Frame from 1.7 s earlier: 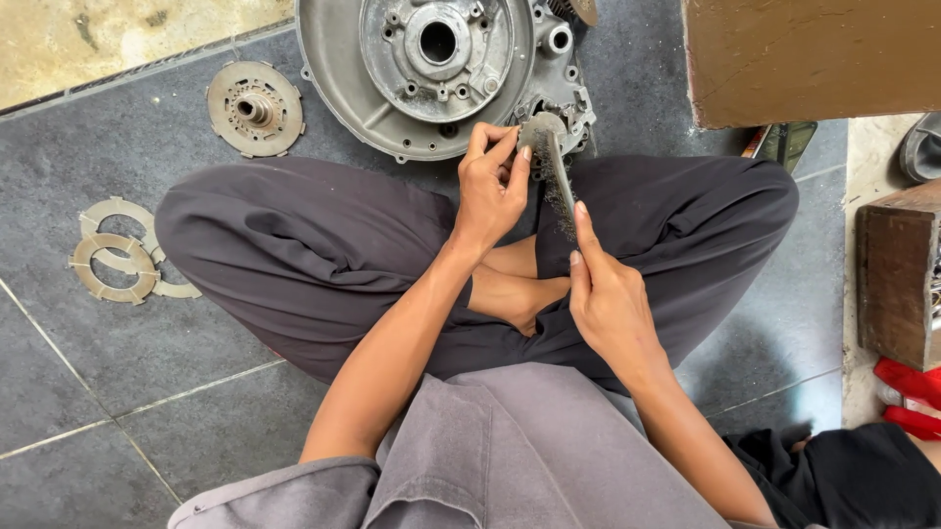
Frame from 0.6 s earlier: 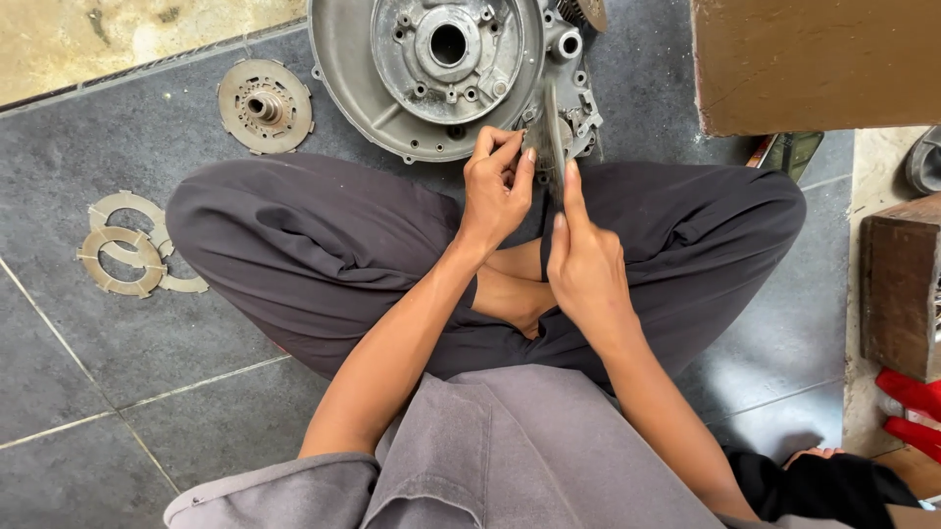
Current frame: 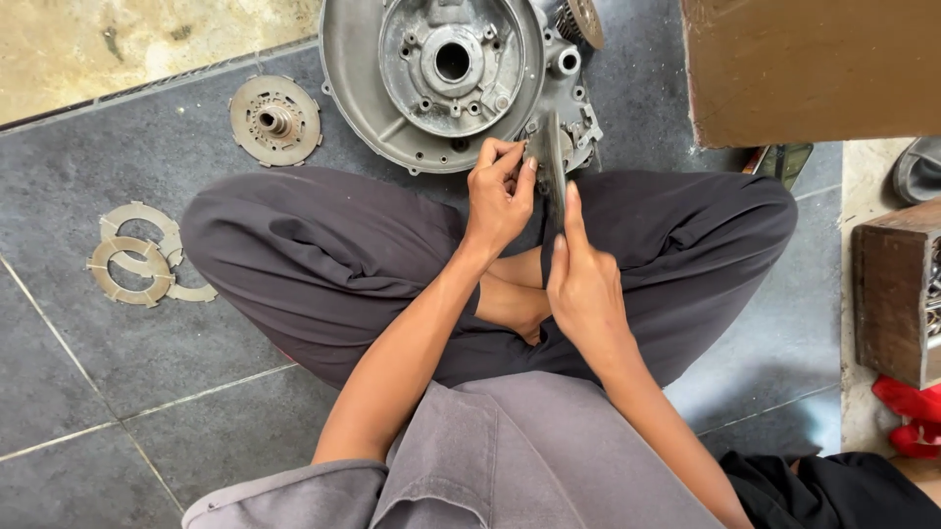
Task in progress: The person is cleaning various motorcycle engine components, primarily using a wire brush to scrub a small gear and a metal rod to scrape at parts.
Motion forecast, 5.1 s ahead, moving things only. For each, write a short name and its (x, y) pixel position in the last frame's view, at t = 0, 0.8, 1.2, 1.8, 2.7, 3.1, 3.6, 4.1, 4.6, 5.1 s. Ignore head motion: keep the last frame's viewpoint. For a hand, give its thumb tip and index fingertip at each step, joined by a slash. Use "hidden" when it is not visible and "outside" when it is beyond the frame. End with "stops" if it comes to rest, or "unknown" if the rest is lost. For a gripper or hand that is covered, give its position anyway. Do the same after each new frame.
wire brush with red handle: (563, 188) (559, 160) (560, 149) (591, 230) (567, 198) (561, 183) (552, 167) (556, 174) (560, 187) (567, 204)
left hand: (528, 158)/(524, 135) (529, 155)/(525, 132) (527, 155)/(523, 130) (524, 157)/(520, 131) (539, 184)/(539, 121) (539, 182)/(531, 123) (539, 184)/(525, 122) (540, 179)/(530, 116) (538, 177)/(528, 115) (534, 180)/(523, 119)
right hand: (564, 239)/(568, 184) (563, 220)/(566, 164) (564, 212)/(567, 155) (589, 288)/(603, 230) (578, 247)/(579, 202) (569, 232)/(569, 185) (561, 219)/(562, 170) (561, 220)/(563, 170) (566, 231)/(567, 180) (570, 248)/(573, 199)

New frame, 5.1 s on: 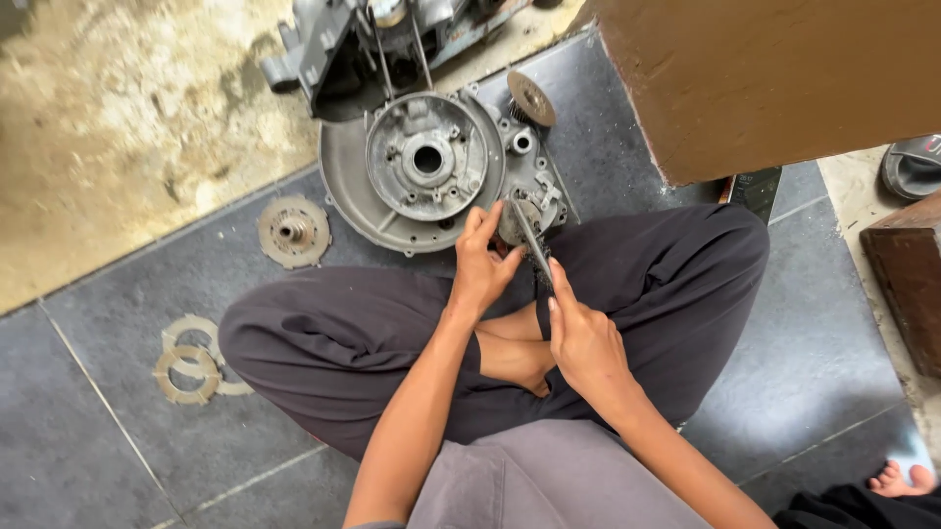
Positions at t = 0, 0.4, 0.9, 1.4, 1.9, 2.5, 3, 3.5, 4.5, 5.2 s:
wire brush with red handle: (544, 260) (542, 251) (543, 251) (571, 250) (551, 244) (550, 252) (547, 253) (549, 255) (533, 248) (525, 208)
right hand: (554, 297)/(549, 255) (555, 289)/(548, 246) (561, 288)/(550, 247) (587, 288)/(583, 248) (568, 283)/(563, 242) (571, 291)/(563, 252) (567, 291)/(561, 252) (564, 295)/(560, 252) (545, 282)/(541, 240) (540, 256)/(535, 213)

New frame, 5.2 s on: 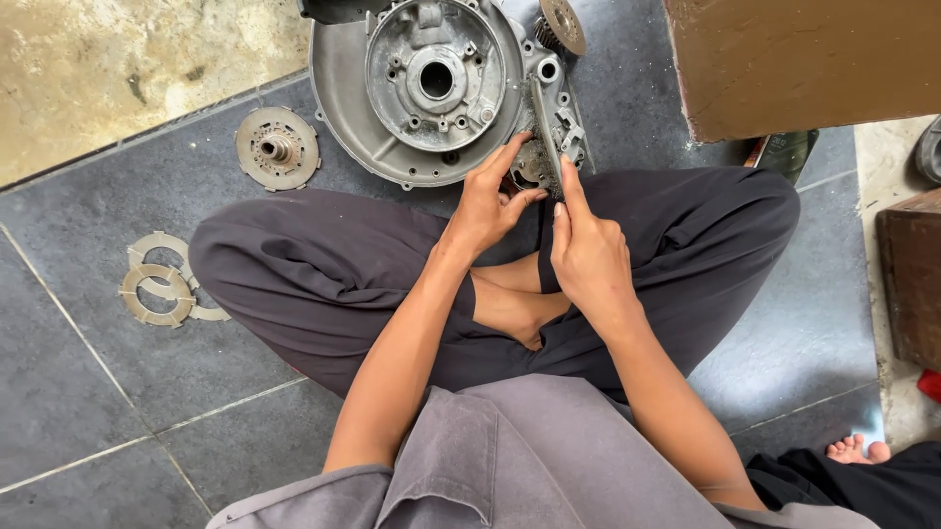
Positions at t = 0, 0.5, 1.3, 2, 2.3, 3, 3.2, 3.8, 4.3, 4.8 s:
wire brush with red handle: (553, 157) (553, 156) (543, 163) (555, 202) (545, 159) (557, 200) (549, 163) (557, 205) (562, 219) (568, 217)
right hand: (564, 215)/(563, 164) (563, 210)/(561, 161) (557, 215)/(556, 167) (564, 244)/(564, 194) (557, 213)/(556, 162) (567, 245)/(565, 195) (564, 216)/(560, 166) (569, 246)/(564, 197) (576, 261)/(572, 214) (572, 265)/(583, 213)

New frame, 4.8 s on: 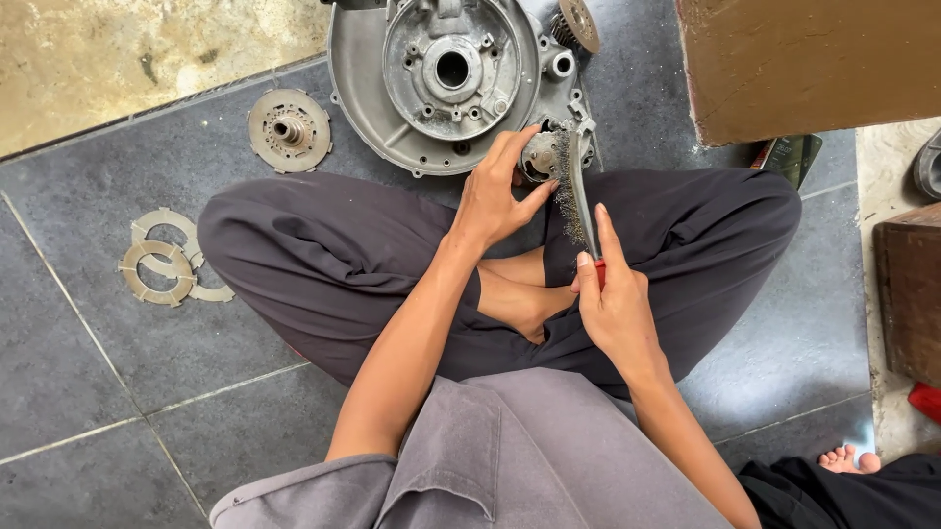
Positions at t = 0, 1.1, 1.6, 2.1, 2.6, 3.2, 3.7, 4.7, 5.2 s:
wire brush with red handle: (585, 210) (577, 200) (567, 191) (547, 177) (552, 185) (523, 158) (522, 158) (558, 159) (553, 171)
left hand: (555, 183)/(538, 126) (554, 187)/(527, 124) (552, 181)/(527, 153) (548, 182)/(526, 163) (547, 179)/(526, 169) (545, 176)/(526, 161) (544, 175)/(525, 156) (547, 180)/(530, 155) (541, 181)/(532, 151)
right hand: (587, 258)/(600, 206) (584, 247)/(590, 195) (595, 237)/(580, 192) (570, 219)/(554, 179) (580, 221)/(563, 186) (557, 201)/(541, 166) (557, 202)/(544, 164) (567, 213)/(565, 158) (560, 223)/(562, 170)

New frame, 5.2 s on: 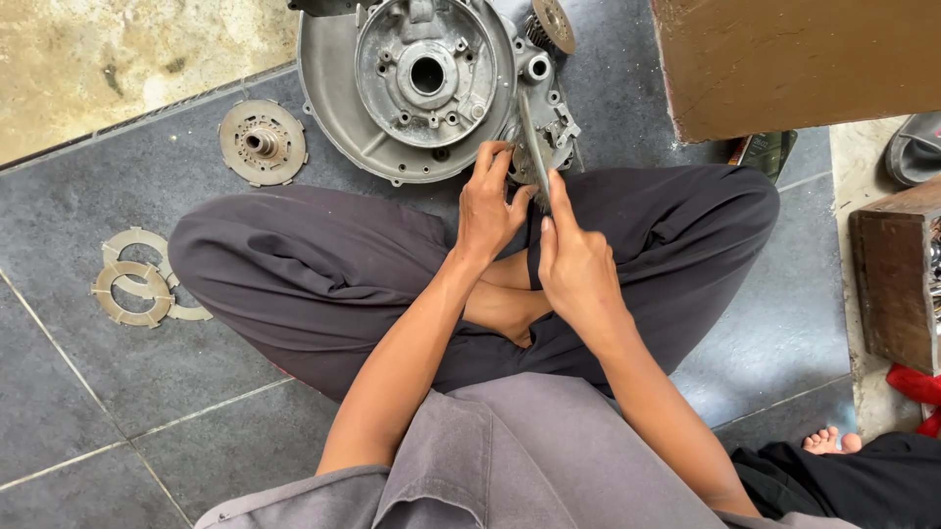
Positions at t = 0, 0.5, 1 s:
wire brush with red handle: (541, 173) (545, 200) (543, 206)
right hand: (551, 226)/(550, 172) (551, 237)/(551, 198) (546, 239)/(546, 209)

